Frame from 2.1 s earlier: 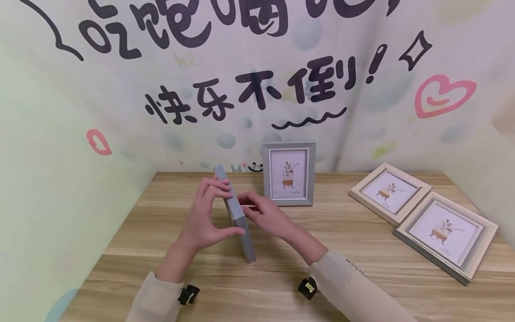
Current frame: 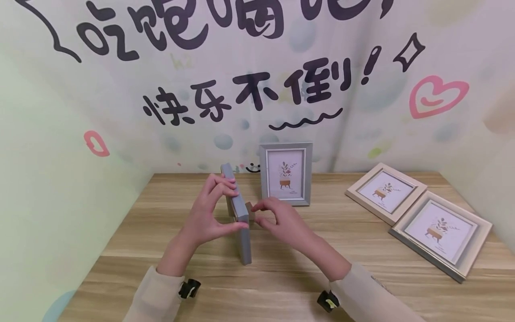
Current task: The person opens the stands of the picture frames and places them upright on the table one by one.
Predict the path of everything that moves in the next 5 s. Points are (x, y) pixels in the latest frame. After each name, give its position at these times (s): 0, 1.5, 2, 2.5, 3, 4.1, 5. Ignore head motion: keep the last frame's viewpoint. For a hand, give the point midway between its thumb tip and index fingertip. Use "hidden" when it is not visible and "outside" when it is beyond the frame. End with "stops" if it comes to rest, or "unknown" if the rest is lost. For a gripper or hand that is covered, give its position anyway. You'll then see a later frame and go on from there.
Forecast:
gray-brown picture frame with pink flower photo: (237, 213) (236, 214) (230, 215) (229, 218) (229, 214) (212, 184) (213, 185)
left hand: (241, 209) (239, 210) (207, 183) (214, 205) (208, 209) (188, 189) (187, 182)
right hand: (252, 215) (246, 251) (247, 253) (255, 249) (256, 250) (235, 203) (235, 201)

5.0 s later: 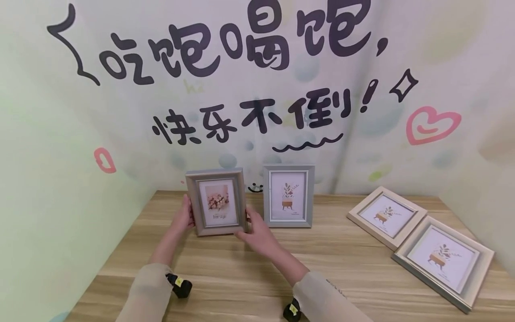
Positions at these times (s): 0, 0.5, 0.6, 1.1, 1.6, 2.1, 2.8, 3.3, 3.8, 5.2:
left hand: (191, 199) (193, 192) (193, 191) (193, 192) (194, 194) (196, 191) (184, 187) (216, 186) (259, 190) (374, 236)
right hand: (238, 218) (238, 219) (238, 219) (240, 217) (243, 218) (244, 219) (261, 224) (290, 224) (347, 231) (462, 273)

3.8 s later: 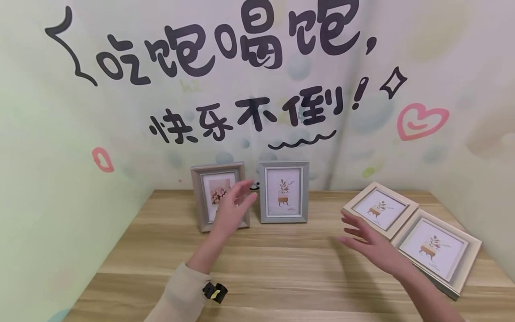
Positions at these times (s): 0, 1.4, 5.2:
left hand: (254, 186) (366, 229) (386, 259)
right hand: (340, 224) (451, 262) unknown

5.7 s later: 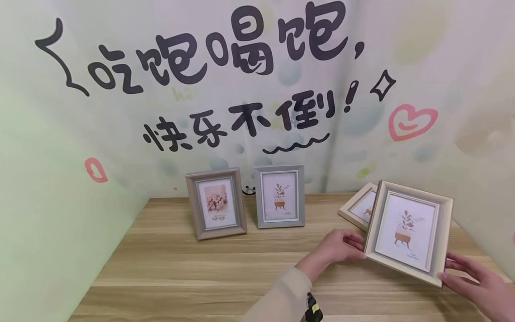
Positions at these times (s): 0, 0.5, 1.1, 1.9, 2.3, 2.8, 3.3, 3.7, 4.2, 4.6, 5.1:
gold picture frame with gray sides and plant print: (408, 232) (382, 219) (357, 219) (345, 226) (344, 231) (348, 240) (351, 245) (345, 249) stops
left hand: (363, 250) (341, 241) (318, 243) (310, 253) (313, 241) (326, 243) (334, 246) stops
right hand: (439, 262) (408, 248) (379, 241) (368, 239) (363, 237) (355, 237) (349, 235) (346, 239) (346, 239) (346, 238) (367, 221)

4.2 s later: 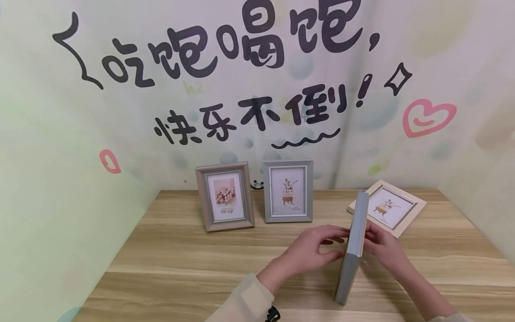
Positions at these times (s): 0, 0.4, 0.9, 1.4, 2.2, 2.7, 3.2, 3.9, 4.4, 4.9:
right hand: (355, 236) (354, 236) (378, 219) (370, 242) (362, 250) stops

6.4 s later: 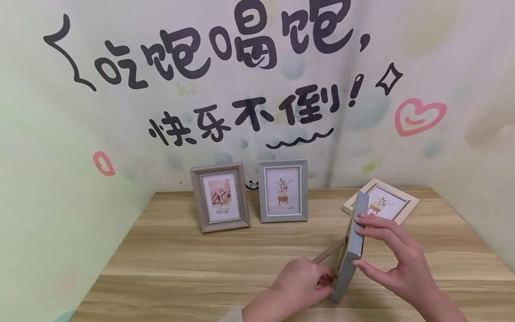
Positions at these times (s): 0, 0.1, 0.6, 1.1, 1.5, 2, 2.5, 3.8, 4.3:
gold picture frame with gray sides and plant print: (352, 248) (352, 248) (352, 248) (354, 249) (355, 248) (356, 249) (354, 247) (329, 228) (322, 227)
left hand: (333, 284) (334, 284) (335, 285) (335, 286) (335, 285) (336, 285) (331, 279) (299, 245) (297, 246)
right hand: (355, 246) (354, 246) (355, 247) (376, 220) (366, 221) unknown

